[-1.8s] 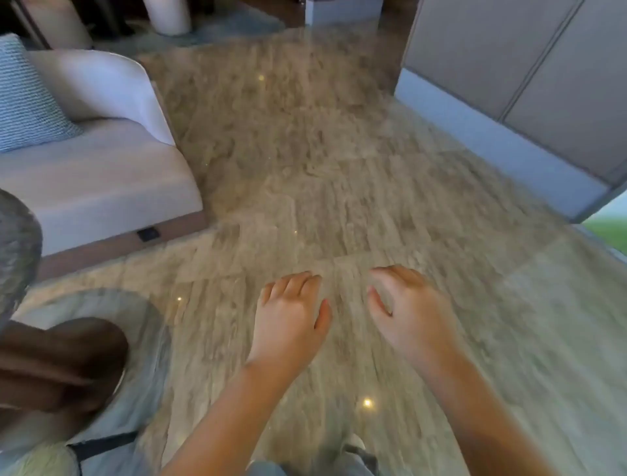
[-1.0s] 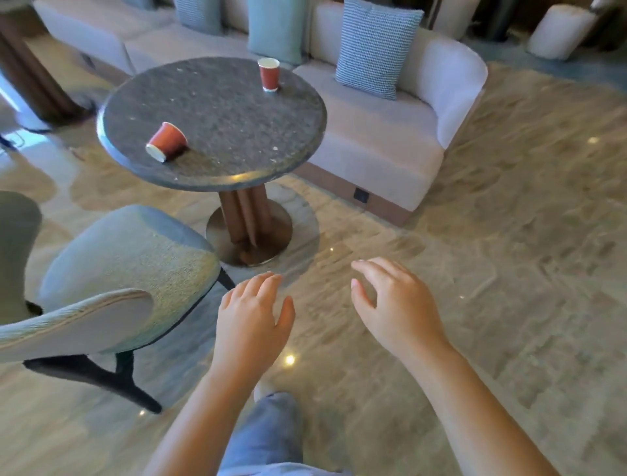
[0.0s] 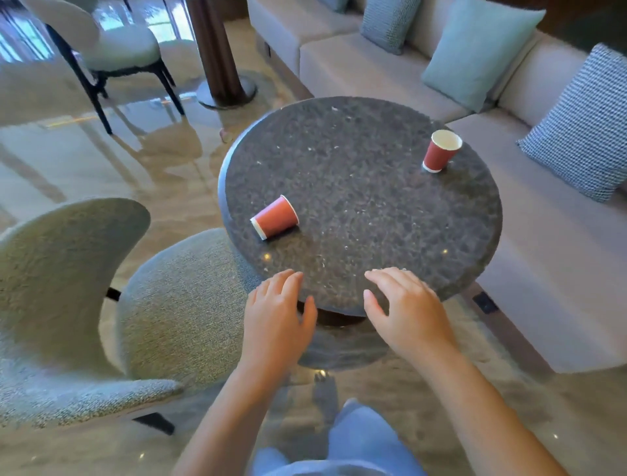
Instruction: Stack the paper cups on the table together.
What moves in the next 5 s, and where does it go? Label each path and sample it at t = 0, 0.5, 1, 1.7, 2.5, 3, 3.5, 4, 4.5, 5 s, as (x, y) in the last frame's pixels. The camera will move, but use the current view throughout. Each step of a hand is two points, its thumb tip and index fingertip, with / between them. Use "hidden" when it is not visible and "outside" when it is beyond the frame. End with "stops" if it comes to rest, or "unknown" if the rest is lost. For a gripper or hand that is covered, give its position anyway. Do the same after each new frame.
red paper cup: (274, 218) (274, 218) (279, 216) (307, 201) (403, 140) (397, 137) (399, 132) (397, 132) (381, 161) (310, 267)
red paper cup: (441, 151) (441, 151) (441, 151) (441, 151) (441, 151) (441, 151) (440, 149) (439, 124) (421, 96) (327, 193)
left hand: (308, 300)/(299, 278) (284, 240)/(268, 219) (284, 231)/(265, 200) (314, 211)/(296, 189) (418, 147)/(393, 130) (412, 145)/(389, 129) (415, 141)/(393, 123) (415, 141)/(391, 121) (398, 176)/(375, 146) (336, 279)/(287, 246)
right hand: (369, 295)/(368, 277) (340, 235)/(339, 227) (317, 229)/(318, 225) (347, 216)/(350, 211) (453, 163)/(457, 156) (436, 159)/(460, 143) (427, 159)/(446, 142) (430, 137)/(446, 115) (423, 105)/(430, 74) (330, 215)/(329, 159)

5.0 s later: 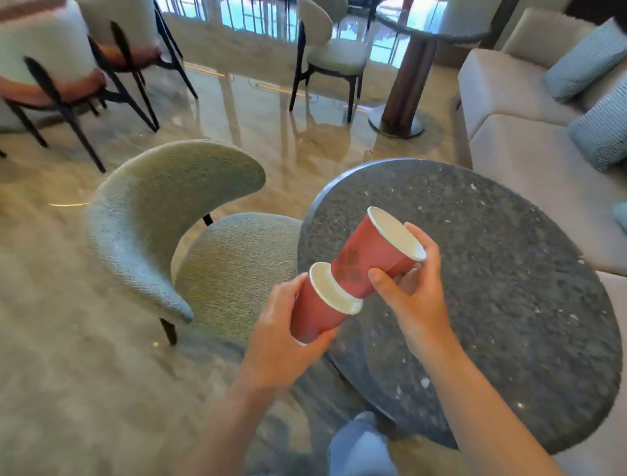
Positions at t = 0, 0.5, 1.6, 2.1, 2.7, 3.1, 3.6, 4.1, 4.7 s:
red paper cup: (321, 304) (56, 375) outside outside (99, 4) outside outside outside (365, 24)
red paper cup: (376, 253) (105, 317) outside outside outside outside outside outside (368, 22)
left hand: (334, 332)/(314, 273) (89, 399)/(53, 337) outside outside (100, 13)/outside (177, 6)/outside outside outside (365, 30)/(366, 20)
right hand: (364, 274)/(400, 227) (89, 361)/(128, 286) outside outside (127, 34)/(140, 29) (198, 22)/(210, 22) (261, 14)/(271, 15) (336, 14)/(344, 15) (376, 45)/(382, 45)

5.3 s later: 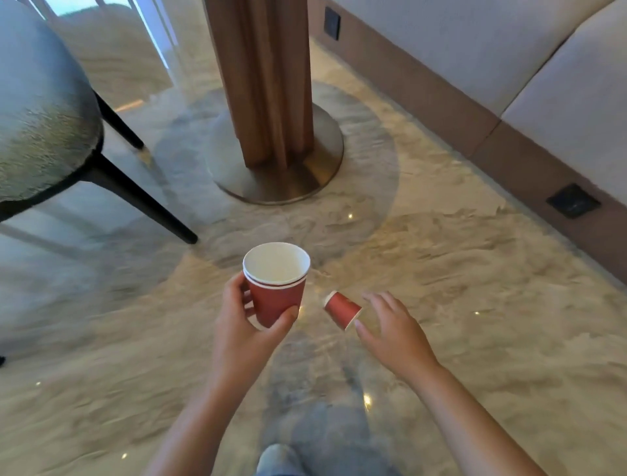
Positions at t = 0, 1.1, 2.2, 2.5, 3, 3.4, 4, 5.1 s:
red paper cup: (275, 292) (296, 299) (300, 306) (299, 310) (308, 311) (303, 290) (90, 202) hidden
red paper cup: (276, 269) (298, 284) (308, 297) (308, 302) (319, 303) (306, 279) (70, 140) hidden
red paper cup: (342, 309) (343, 310) (343, 282) (328, 298) (324, 302) (307, 272) (81, 129) hidden
left hand: (297, 312)/(261, 273) (307, 309)/(286, 289) (305, 320)/(295, 293) (302, 325)/(297, 296) (313, 326)/(309, 294) (308, 308)/(296, 275) (140, 232)/(51, 160) unknown
right hand: (354, 319)/(359, 292) (338, 327)/(359, 299) (354, 286)/(359, 270) (338, 303)/(342, 281) (323, 316)/(324, 284) (341, 267)/(332, 261) (240, 179)/(256, 150) unknown

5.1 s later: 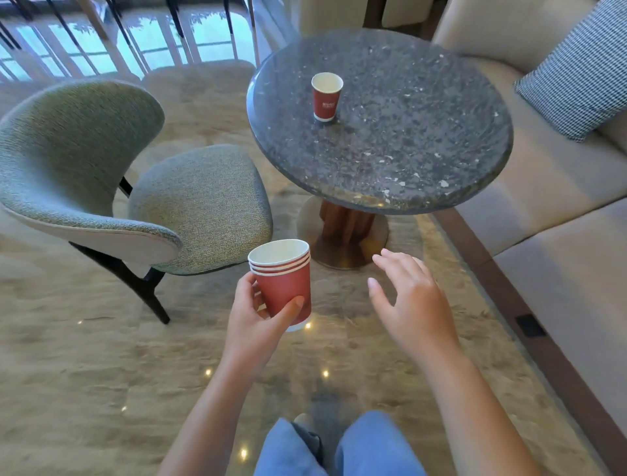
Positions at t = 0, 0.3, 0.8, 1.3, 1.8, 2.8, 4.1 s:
red paper cup: (285, 289) (323, 233) (331, 150) (293, 98) (284, 78) (295, 73) (311, 62)
red paper cup: (281, 267) (322, 217) (325, 135) (291, 88) (284, 70) (295, 66) (321, 55)
red paper cup: (279, 256) (320, 205) (323, 125) (290, 79) (283, 61) (294, 58) (324, 52)
red paper cup: (326, 96) (326, 96) (326, 96) (326, 96) (326, 96) (328, 91) (332, 48)
left hand: (298, 301)/(273, 268) (339, 248)/(316, 217) (347, 159)/(318, 137) (307, 108)/(281, 84) (297, 88)/(274, 64) (307, 83)/(284, 60) (316, 78)/(304, 45)
right hand: (372, 280)/(375, 257) (405, 230)/(405, 210) (410, 141)/(408, 126) (343, 88)/(347, 73) (321, 84)/(341, 61) (323, 88)/(336, 69) (342, 34)/(337, 33)

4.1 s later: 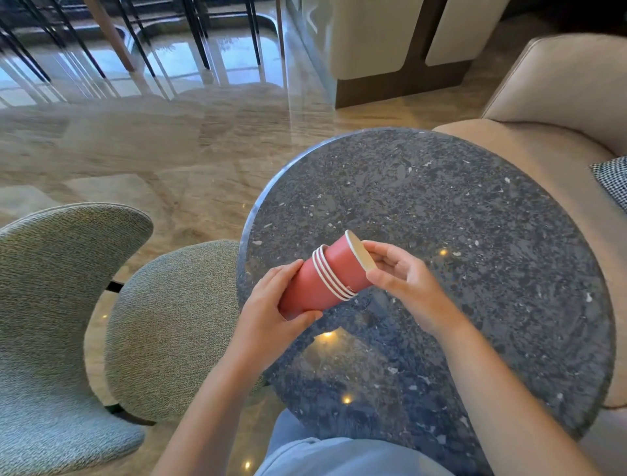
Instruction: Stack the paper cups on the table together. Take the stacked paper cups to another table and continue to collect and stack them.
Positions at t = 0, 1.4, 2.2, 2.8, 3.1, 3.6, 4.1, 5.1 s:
red paper cup: (312, 288) (259, 461) hidden hidden hidden hidden hidden hidden
red paper cup: (329, 276) (245, 448) hidden hidden hidden hidden hidden hidden
red paper cup: (334, 272) (241, 443) hidden hidden hidden hidden hidden hidden
red paper cup: (347, 263) (225, 415) hidden hidden hidden hidden hidden hidden
left hand: (318, 316)/(305, 259) (296, 460)/(229, 448) unknown
right hand: (362, 275)/(357, 243) (322, 384)/(308, 339) outside unknown

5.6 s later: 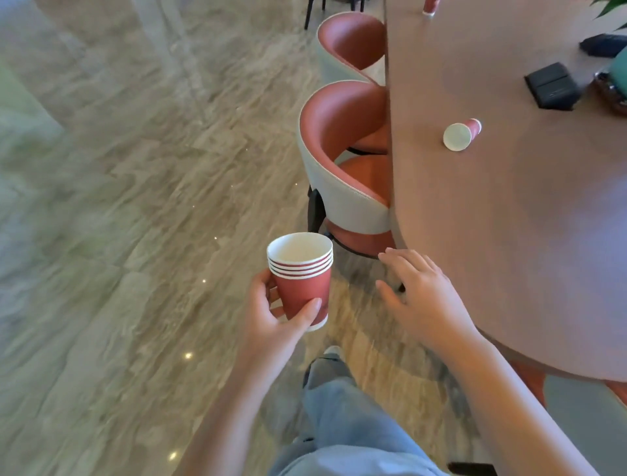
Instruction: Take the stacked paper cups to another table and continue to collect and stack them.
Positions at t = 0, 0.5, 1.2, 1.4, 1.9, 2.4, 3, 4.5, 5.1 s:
red paper cup: (303, 289) (332, 154) (361, 81) (380, 80) (416, 82) (427, 86) (428, 89) (389, 69) (388, 63)
red paper cup: (301, 271) (332, 143) (366, 74) (385, 75) (421, 76) (431, 81) (432, 84) (399, 66) (398, 60)
red paper cup: (301, 266) (332, 140) (368, 72) (386, 73) (422, 75) (432, 79) (433, 82) (401, 65) (401, 58)
red paper cup: (300, 252) (334, 130) (372, 66) (391, 67) (426, 69) (435, 75) (436, 77) (404, 64) (404, 57)
red paper cup: (461, 134) (461, 134) (461, 134) (461, 134) (461, 134) (460, 135) (452, 143) (436, 61) (413, 60)
left hand: (320, 307)/(287, 272) (343, 161)/(323, 146) (364, 89)/(361, 73) (381, 90)/(379, 71) (421, 87)/(414, 75) (434, 86)/(422, 84) (433, 93)/(423, 83) (385, 86)/(396, 54) (386, 75)/(397, 50)
right hand: (378, 279)/(379, 252) (400, 165)/(403, 153) (414, 115)/(425, 104) (439, 123)/(450, 109) (483, 125)/(477, 104) (462, 133)/(462, 117) (448, 137)/(458, 127) (426, 44)/(455, 37) (402, 36)/(422, 47)

